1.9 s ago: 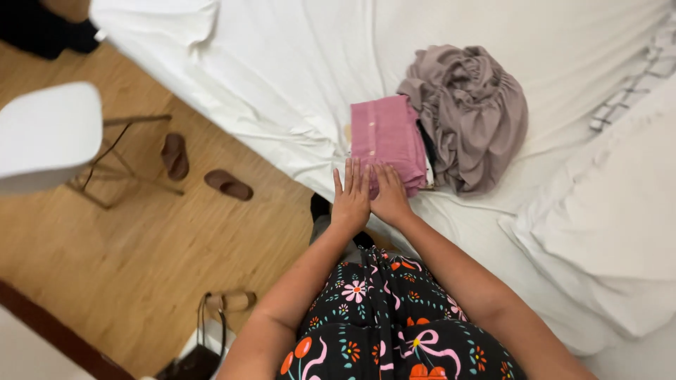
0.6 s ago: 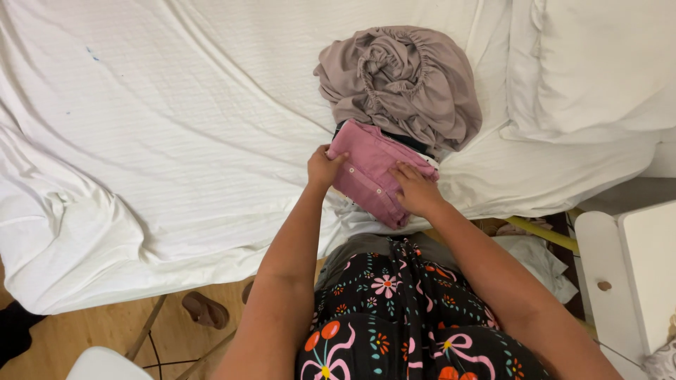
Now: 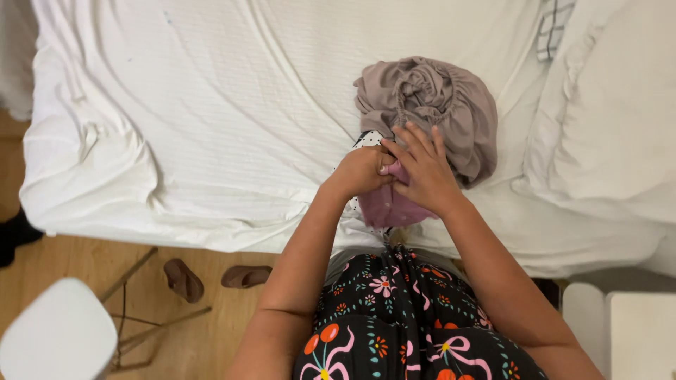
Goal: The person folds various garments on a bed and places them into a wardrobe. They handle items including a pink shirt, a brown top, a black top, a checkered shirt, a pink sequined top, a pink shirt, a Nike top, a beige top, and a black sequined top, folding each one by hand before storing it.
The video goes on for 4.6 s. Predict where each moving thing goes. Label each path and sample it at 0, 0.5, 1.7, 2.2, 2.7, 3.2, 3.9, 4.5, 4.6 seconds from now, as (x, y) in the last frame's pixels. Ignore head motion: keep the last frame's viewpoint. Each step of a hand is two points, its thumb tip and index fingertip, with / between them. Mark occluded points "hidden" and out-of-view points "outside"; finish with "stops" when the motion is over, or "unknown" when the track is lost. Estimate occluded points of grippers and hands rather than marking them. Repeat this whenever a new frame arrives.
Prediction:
pink button-up shirt: (391, 195) (404, 232) outside outside outside outside outside outside outside
left hand: (395, 179)/(394, 172) (382, 217)/(365, 195) outside outside outside outside outside outside outside
right hand: (396, 183)/(385, 140) (394, 216)/(390, 213) outside outside outside outside outside outside outside

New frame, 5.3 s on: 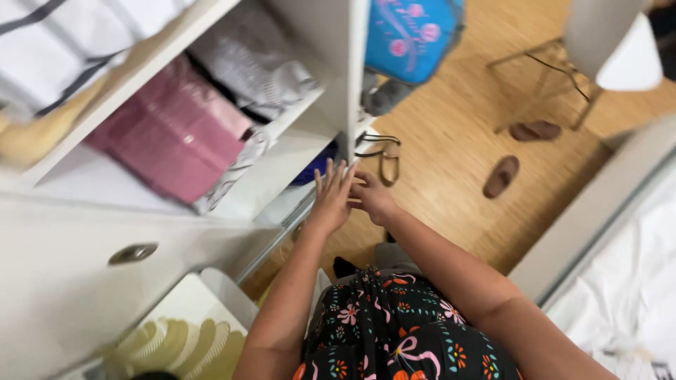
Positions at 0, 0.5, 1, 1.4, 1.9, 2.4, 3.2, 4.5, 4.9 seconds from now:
left hand: (344, 198)/(353, 162) (478, 206)/(507, 191) (555, 240)/(585, 234) (570, 255)/(605, 259) (558, 289)/(598, 304) (610, 355)/(657, 379) outside outside outside
right hand: (349, 183)/(349, 172) (468, 198)/(470, 181) (550, 231)/(560, 221) (568, 247)/(583, 246) (560, 282)/(575, 289) (616, 350)/(630, 356) outside outside outside

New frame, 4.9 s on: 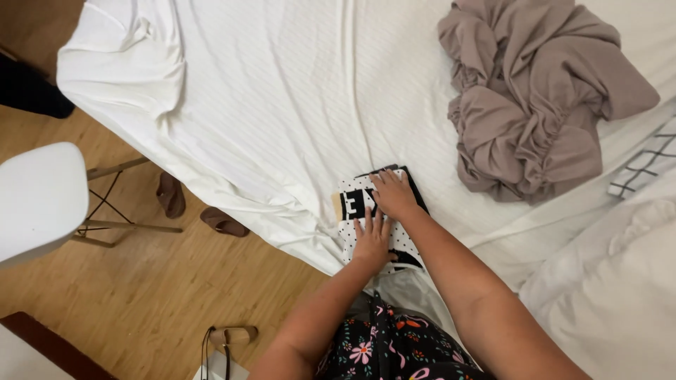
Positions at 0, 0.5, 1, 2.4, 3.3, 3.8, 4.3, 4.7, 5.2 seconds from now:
white polka-dot Nike top: (376, 220) (382, 230) (369, 236) outside outside outside outside outside outside
left hand: (395, 257)/(389, 212) (395, 265)/(394, 222) (350, 261)/(343, 245) outside outside outside outside outside outside
right hand: (375, 190)/(373, 172) (369, 205)/(373, 188) (355, 248)/(353, 239) outside outside outside outside outside outside

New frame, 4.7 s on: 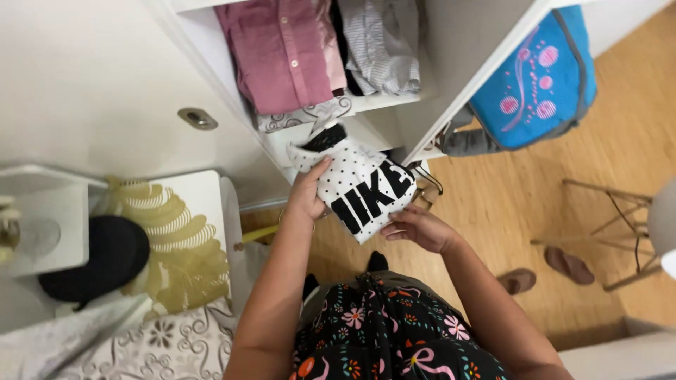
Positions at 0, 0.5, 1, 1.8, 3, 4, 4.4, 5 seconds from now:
white polka-dot Nike top: (354, 185) (326, 158) (223, 53) (217, 42) (283, 177) hidden hidden hidden
left hand: (327, 157)/(332, 150) (320, 145)/(320, 133) (215, 48)/(167, 17) (262, 115)/(229, 74) outside outside outside outside
right hand: (396, 213)/(386, 206) (352, 145)/(350, 120) (269, 18)/(276, 1) (249, 98)/(243, 67) (222, 378)/(182, 363) outside outside outside

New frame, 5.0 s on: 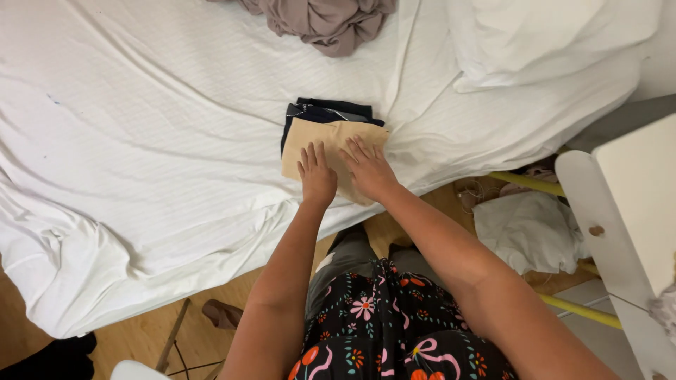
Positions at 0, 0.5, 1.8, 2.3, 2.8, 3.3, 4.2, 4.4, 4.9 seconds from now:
beige top: (336, 156) (333, 153) (451, 144) (591, 219) outside outside outside outside outside
left hand: (329, 171)/(320, 143) (308, 143)/(287, 128) (442, 173)/(450, 145) outside/(675, 232) outside outside outside outside outside
right hand: (352, 175)/(341, 149) (339, 156)/(326, 132) (452, 162)/(452, 122) (617, 236)/(625, 226) outside outside outside outside outside

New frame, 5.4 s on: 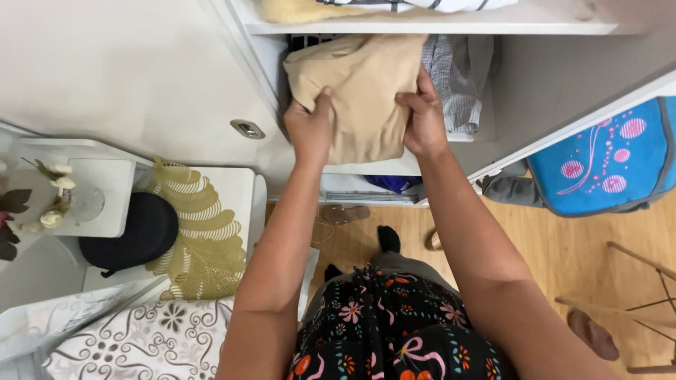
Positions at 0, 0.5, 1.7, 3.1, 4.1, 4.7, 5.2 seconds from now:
beige top: (359, 97) (320, 60) (323, 45) hidden hidden hidden hidden
left hand: (327, 88)/(326, 86) (268, 23)/(259, 10) (395, 174)/(407, 138) (398, 278)/(383, 255) outside outside outside
right hand: (399, 98)/(408, 53) (388, 9)/outside (399, 172)/(418, 136) (401, 279)/(395, 238) outside outside outside

